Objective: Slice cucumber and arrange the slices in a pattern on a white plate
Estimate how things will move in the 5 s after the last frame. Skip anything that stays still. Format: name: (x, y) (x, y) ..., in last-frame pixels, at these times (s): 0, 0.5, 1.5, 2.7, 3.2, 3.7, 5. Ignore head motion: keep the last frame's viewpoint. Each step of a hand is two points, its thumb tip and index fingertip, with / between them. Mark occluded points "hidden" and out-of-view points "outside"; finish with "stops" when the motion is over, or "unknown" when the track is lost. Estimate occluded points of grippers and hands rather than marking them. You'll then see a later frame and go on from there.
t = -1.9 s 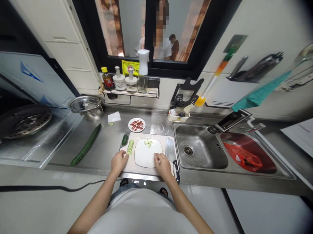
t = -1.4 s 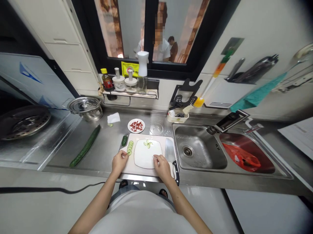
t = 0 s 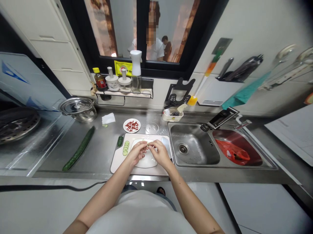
left hand: (147, 143)/(147, 142) (149, 143)/(147, 139) (150, 150)/(151, 146) (150, 149)/(151, 146) (150, 149)/(151, 146) (149, 153)/(152, 152) (124, 153)/(121, 152)
right hand: (150, 146)/(147, 146) (152, 146)/(150, 147) (155, 151)/(153, 153) (153, 155)/(152, 153) (153, 155)/(153, 154) (155, 155)/(153, 153) (153, 154)/(151, 151)

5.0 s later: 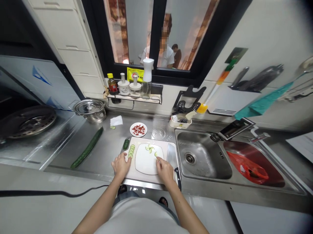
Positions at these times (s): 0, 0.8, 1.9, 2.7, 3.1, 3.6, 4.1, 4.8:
thin cucumber slice: (130, 157) (136, 153) (148, 151) (147, 147) (148, 147) (153, 149) (156, 155) (155, 157)
left hand: (129, 157)/(126, 155) (136, 151)/(134, 151) (146, 149)/(147, 147) (149, 150)/(146, 140) (150, 150)/(148, 141) (154, 151)/(150, 148) (155, 157)/(154, 156) (154, 156)/(155, 156)
right hand: (159, 161)/(156, 157) (156, 157)/(153, 154) (151, 151)/(148, 152) (151, 151)/(150, 154) (151, 151)/(150, 153) (156, 149)/(155, 150) (159, 154)/(159, 155) (159, 155)/(159, 156)

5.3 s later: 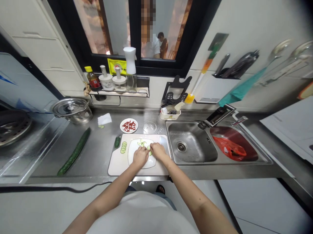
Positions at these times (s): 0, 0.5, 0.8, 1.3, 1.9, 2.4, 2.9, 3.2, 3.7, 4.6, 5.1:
thin cucumber slice: (122, 151) (122, 151) (122, 151) (122, 151) (122, 151) (122, 151) (122, 151) (122, 151) (122, 151) (134, 146) (139, 144)
left hand: (147, 153)/(150, 151) (147, 153)/(150, 151) (147, 153)/(150, 151) (147, 153)/(150, 151) (147, 153)/(150, 151) (146, 153)/(150, 151) (147, 153)/(151, 151) (139, 151)/(141, 147) (123, 151)/(120, 150) (133, 145)/(132, 144) (133, 140)/(134, 142)
right hand: (152, 148)/(152, 149) (152, 148)/(152, 148) (154, 148)/(154, 148) (154, 149)/(155, 150) (154, 150)/(154, 151) (155, 150)/(154, 149) (155, 148)/(154, 146) (156, 147)/(154, 146) (155, 150)/(153, 149) (142, 147)/(141, 144) (144, 145)/(141, 144)

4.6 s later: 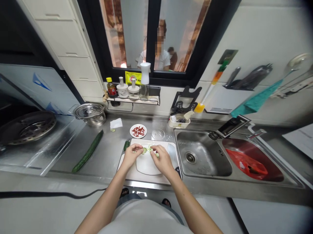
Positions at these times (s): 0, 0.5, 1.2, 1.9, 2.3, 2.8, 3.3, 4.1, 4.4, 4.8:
thin cucumber slice: (144, 150) (150, 148) (151, 147) (151, 145) (152, 146) (152, 149) (150, 162) (149, 166) stops
left hand: (143, 149)/(142, 148) (143, 144)/(143, 146) (151, 147)/(148, 138) (152, 148)/(149, 138) (153, 149)/(151, 140) (153, 151)/(151, 145) (151, 162)/(149, 158) (146, 165)/(148, 162) stops
right hand: (152, 152)/(150, 149) (154, 150)/(151, 148) (156, 152)/(151, 149) (154, 152)/(151, 151) (155, 151)/(153, 154) (154, 152)/(153, 157) (152, 163)/(151, 166) (151, 165)/(151, 166) (151, 165)/(149, 163) (151, 167)/(149, 167)

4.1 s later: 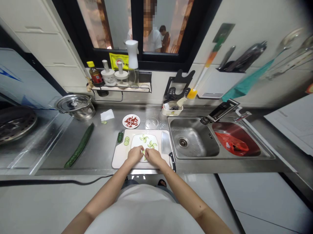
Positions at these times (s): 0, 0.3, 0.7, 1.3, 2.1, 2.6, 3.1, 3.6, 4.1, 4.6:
thin cucumber slice: (126, 143) (126, 143) (126, 143) (126, 143) (126, 143) (126, 143) (126, 142) (128, 141) (131, 135) (139, 129)
left hand: (141, 153)/(143, 150) (142, 152)/(145, 150) (142, 153)/(144, 150) (142, 153)/(144, 150) (142, 152)/(144, 150) (128, 144)/(127, 143) (126, 143)/(124, 142) (129, 141)/(127, 141) (133, 136)/(130, 136) (138, 132)/(136, 129)
right hand: (146, 153)/(146, 153) (146, 153)/(144, 151) (146, 155)/(144, 155) (146, 156)/(144, 155) (145, 155)/(143, 154) (146, 156)/(144, 156) (146, 154)/(144, 154) (147, 154)/(144, 153) (147, 142)/(145, 143) (143, 130)/(141, 132)

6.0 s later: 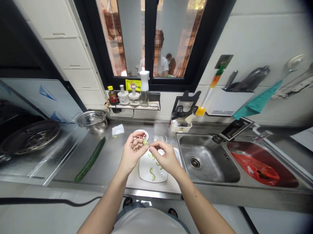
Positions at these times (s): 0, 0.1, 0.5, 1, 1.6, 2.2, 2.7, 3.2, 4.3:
thin cucumber slice: (145, 142) (145, 142) (146, 145) (151, 160) (151, 170) stops
left hand: (150, 146)/(142, 134) (149, 147)/(143, 134) (149, 147)/(145, 137) (151, 165)/(150, 159) (147, 173)/(149, 171) (148, 174)/(151, 173) (148, 177)/(151, 176) stops
right hand: (151, 148)/(150, 149) (150, 148)/(150, 149) (150, 148)/(150, 151) (154, 160)/(154, 162) (154, 170)/(154, 171) (155, 170)/(154, 172) (156, 171)/(155, 171) (155, 171)/(154, 172) (154, 175)/(153, 177)

